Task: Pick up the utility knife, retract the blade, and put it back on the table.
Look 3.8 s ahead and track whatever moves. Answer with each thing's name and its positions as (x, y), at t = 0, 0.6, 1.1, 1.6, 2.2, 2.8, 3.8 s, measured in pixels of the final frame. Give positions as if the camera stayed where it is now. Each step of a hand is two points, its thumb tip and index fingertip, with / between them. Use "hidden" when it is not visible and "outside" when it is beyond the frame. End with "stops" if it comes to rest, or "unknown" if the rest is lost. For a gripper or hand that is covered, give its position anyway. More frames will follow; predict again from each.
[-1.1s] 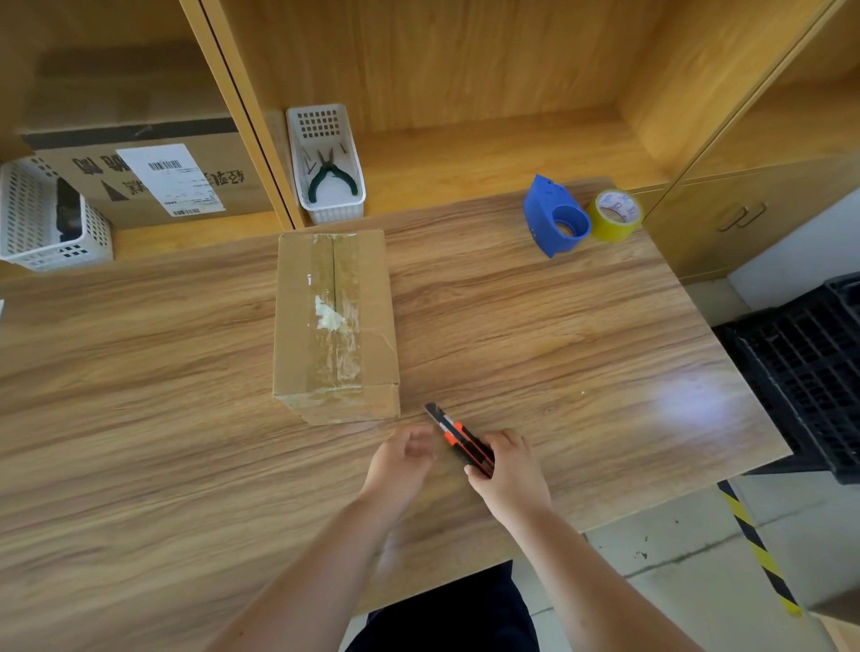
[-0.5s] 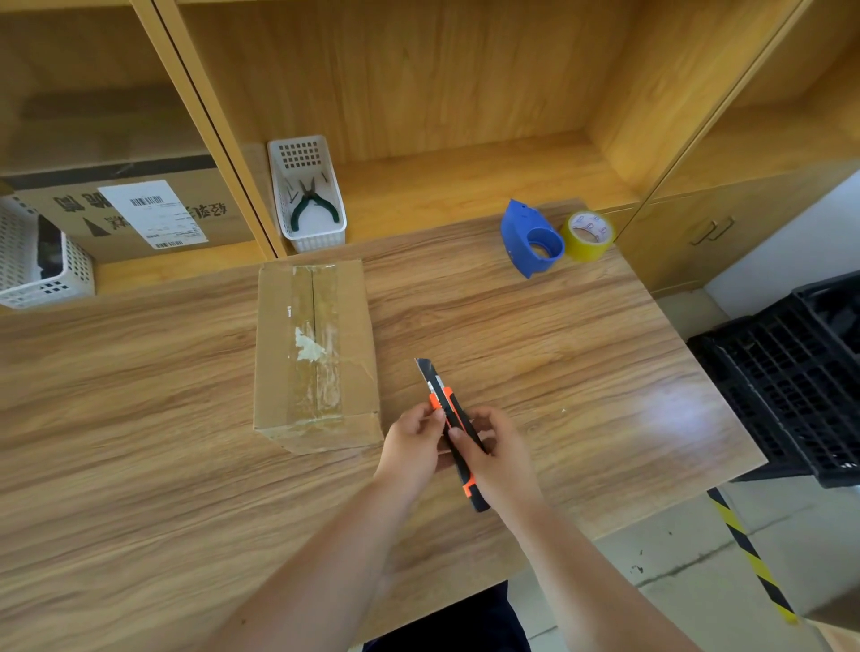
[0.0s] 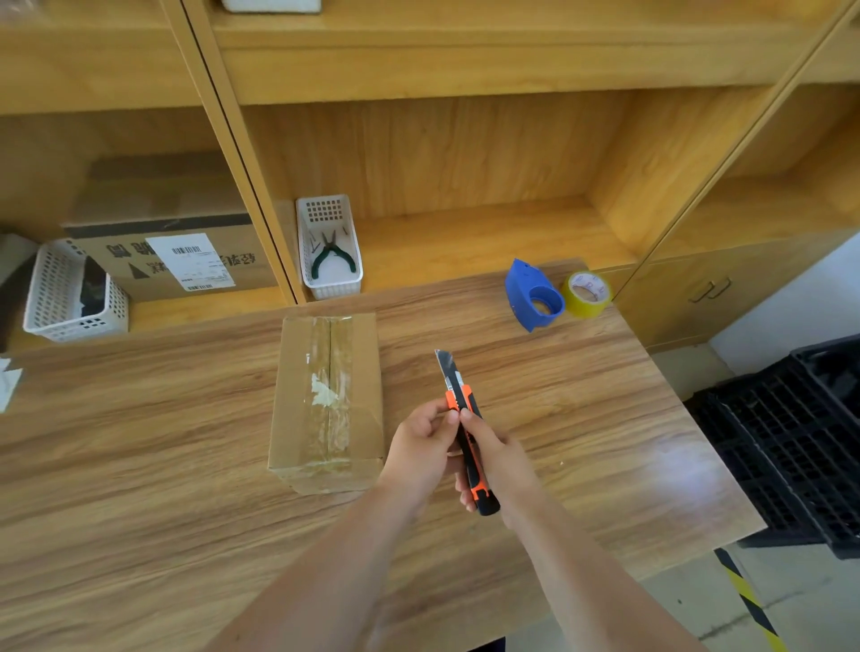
black and orange utility knife: (466, 432) (473, 382) (488, 355) (491, 319) (497, 313) (488, 311) (488, 311)
left hand: (454, 413)/(470, 409) (454, 354)/(468, 346) (463, 327)/(481, 329) (470, 295)/(475, 291) (489, 299)/(477, 293) (480, 308)/(469, 300) (478, 316)/(470, 305)
right hand: (458, 410)/(448, 455) (468, 380)/(453, 393) (490, 374)/(463, 351) (497, 349)/(487, 354) (509, 337)/(509, 336) (499, 328)/(502, 326) (499, 336)/(501, 331)

